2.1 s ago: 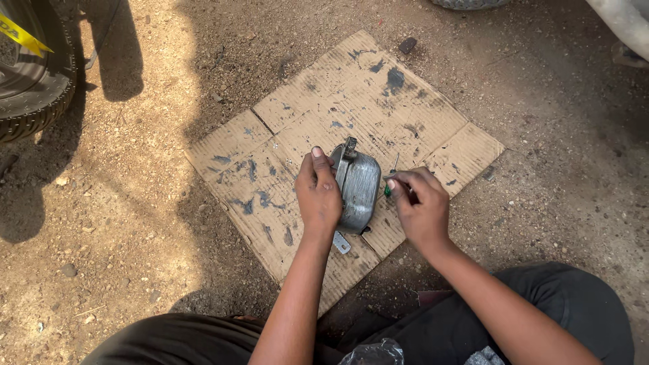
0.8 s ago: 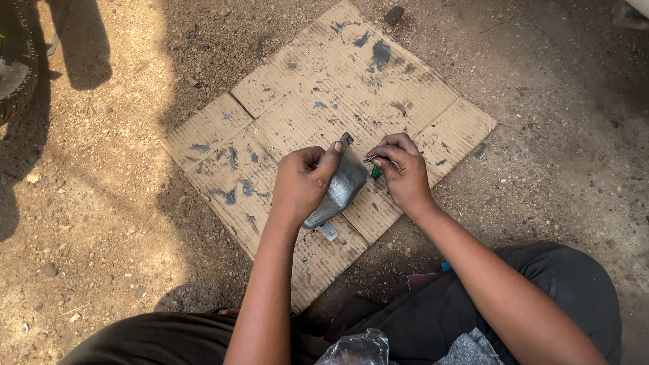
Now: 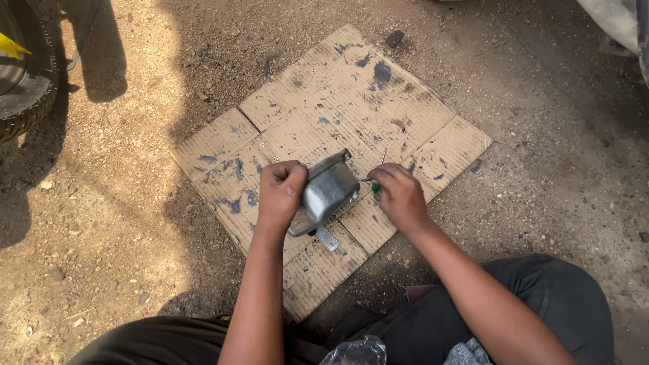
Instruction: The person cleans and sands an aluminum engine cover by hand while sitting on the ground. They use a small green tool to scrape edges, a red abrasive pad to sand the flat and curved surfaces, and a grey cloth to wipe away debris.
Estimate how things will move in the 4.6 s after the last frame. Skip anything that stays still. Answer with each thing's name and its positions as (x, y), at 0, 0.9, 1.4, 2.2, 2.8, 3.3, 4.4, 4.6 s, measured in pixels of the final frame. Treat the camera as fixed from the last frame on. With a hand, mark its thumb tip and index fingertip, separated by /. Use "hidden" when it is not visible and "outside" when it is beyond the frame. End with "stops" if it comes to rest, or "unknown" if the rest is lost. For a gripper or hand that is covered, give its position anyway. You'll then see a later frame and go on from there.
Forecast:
aluminum engine cover: (324, 194) (329, 190) (328, 198) (332, 194) (332, 190) (326, 180) (318, 170) (316, 173)
red abrasive pad with blue backing: (366, 180) (374, 175) (374, 172) (416, 149) (438, 137) (366, 186) (333, 141) (333, 141)
left hand: (301, 170)/(303, 189) (287, 169)/(294, 178) (289, 171)/(291, 187) (297, 173)/(301, 188) (283, 168)/(286, 184) (288, 142)/(304, 151) (307, 164)/(315, 173) (308, 168)/(315, 174)
right hand: (381, 181)/(368, 173) (376, 177)/(363, 175) (377, 176)/(369, 174) (361, 189)/(356, 192) (435, 142)/(432, 144) (372, 179)/(368, 178) (495, 333)/(470, 308) (479, 339)/(465, 337)

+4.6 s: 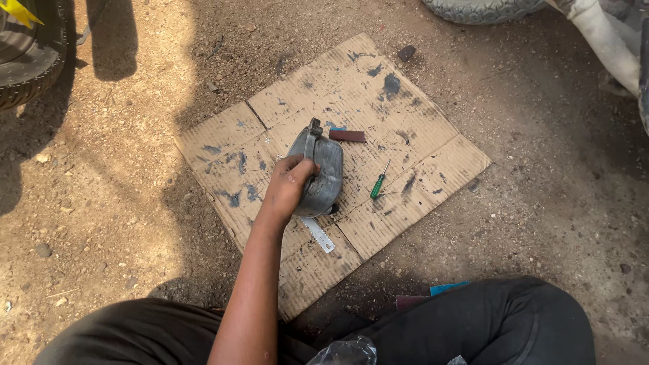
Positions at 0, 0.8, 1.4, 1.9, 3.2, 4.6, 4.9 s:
aluminum engine cover: (318, 170) (310, 173) (315, 174) (319, 176) (316, 176) (312, 169) (309, 160)
red abrasive pad with blue backing: (346, 135) (346, 135) (346, 135) (346, 135) (346, 135) (332, 126) (334, 140)
grey cloth: (456, 361) (351, 169) (359, 203) (380, 189) (375, 245) (418, 156) (418, 156)
left hand: (311, 164)/(317, 172) (305, 167)/(310, 174) (298, 169)/(303, 165) (307, 172)/(313, 175) (308, 174)/(317, 172) (305, 162)/(312, 156) (305, 155)/(311, 145)
right hand: (464, 341)/(450, 340) (329, 152)/(332, 147) (379, 184)/(379, 177) (359, 158)/(357, 137) (341, 223)/(329, 187) (356, 144)/(360, 110) (353, 159)/(346, 142)

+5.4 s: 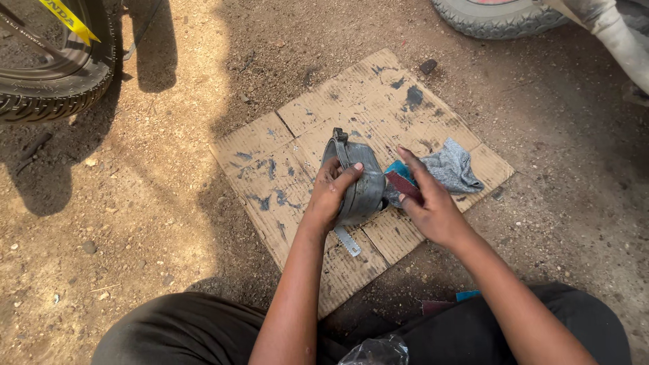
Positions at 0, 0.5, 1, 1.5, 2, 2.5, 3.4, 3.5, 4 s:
red abrasive pad with blue backing: (402, 181) (404, 172) (406, 185) (405, 201) (401, 202) (405, 171) (399, 197) (395, 209) (393, 210)
left hand: (359, 167)/(359, 158) (368, 166)/(357, 163) (385, 177)/(382, 170) (398, 180)/(382, 177) (390, 174)/(375, 175) (397, 178)/(380, 176) (389, 179)/(370, 178) (386, 176)/(365, 173) (382, 179)/(371, 182)
right hand: (401, 195)/(398, 149) (395, 181)/(395, 170) (395, 190)/(402, 189) (399, 186)/(403, 193) (395, 185)/(405, 190) (397, 171)/(400, 175) (396, 183)/(399, 193) (396, 193)/(399, 202) (394, 191)/(398, 201)

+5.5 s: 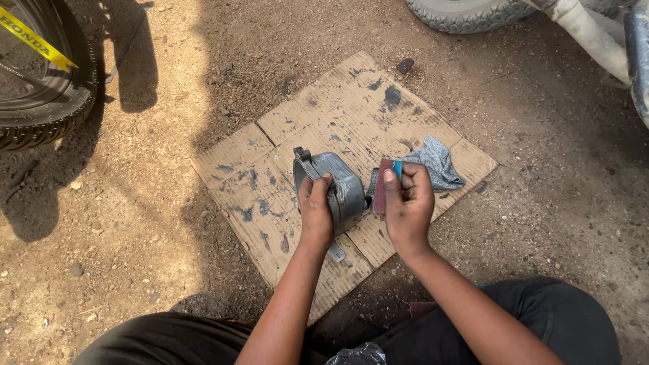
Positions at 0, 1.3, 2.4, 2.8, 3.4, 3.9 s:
aluminum engine cover: (333, 192) (347, 190) (347, 192) (343, 189) stops
red abrasive pad with blue backing: (384, 185) (354, 211) (353, 211) (352, 211) (355, 199) (352, 207)
left hand: (322, 176)/(328, 176) (338, 190)/(347, 189) (342, 189)/(347, 192) (343, 189)/(348, 186) (334, 183)/(342, 182) (341, 190)/(345, 186)
right hand: (385, 178)/(388, 176) (359, 228)/(345, 224) (356, 215)/(350, 207) (358, 212)/(357, 208) (363, 204)/(362, 197) (363, 211)/(361, 209)

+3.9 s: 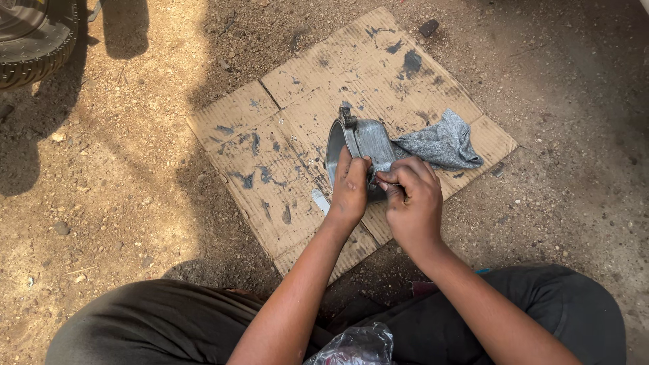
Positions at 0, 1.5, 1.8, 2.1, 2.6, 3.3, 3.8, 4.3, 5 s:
aluminum engine cover: (360, 157) (359, 153) (356, 153) (357, 152) (359, 153) (367, 163) (349, 158) (346, 158) (349, 153)
red abrasive pad with blue backing: (378, 179) (376, 174) (374, 173) (374, 173) (383, 165) (387, 172) (380, 173) (380, 172) (376, 160)
left hand: (363, 160)/(367, 156) (355, 154)/(357, 153) (358, 154)/(362, 157) (361, 159)/(363, 156) (356, 155)/(358, 155) (355, 151)/(364, 159) (348, 143)/(360, 163) stops
right hand: (390, 184)/(389, 182) (377, 178)/(381, 170) (383, 174)/(385, 172) (383, 169)/(388, 170) (391, 167)/(393, 159) (392, 183)/(388, 159) (387, 183)/(386, 151) (385, 180)/(385, 148) (382, 177)/(382, 142)

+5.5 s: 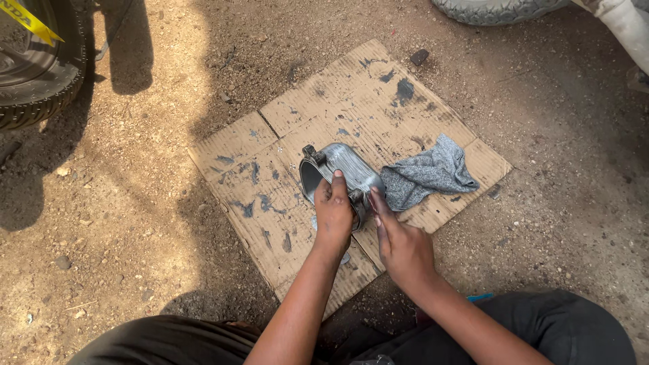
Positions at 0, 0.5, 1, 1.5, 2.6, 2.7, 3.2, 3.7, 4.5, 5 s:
red abrasive pad with blue backing: (372, 201) (368, 191) (369, 190) (372, 186) (378, 161) (376, 179) (375, 190) (374, 191) (368, 164) (373, 176)
left hand: (338, 171)/(336, 177) (330, 167)/(337, 184) (328, 167)/(334, 185) (357, 175)/(357, 193) (364, 180)/(365, 193) (362, 180)/(363, 193) (359, 177)/(360, 186) (356, 177)/(355, 182) (356, 177)/(352, 184) (358, 179)/(360, 190)
right hand: (377, 213)/(376, 178) (372, 204)/(372, 171) (374, 206)/(374, 174) (377, 201)/(378, 171) (380, 175)/(381, 150) (381, 193)/(382, 165) (379, 199)/(379, 168) (376, 205)/(378, 171) (375, 184)/(375, 154) (376, 193)/(378, 161)

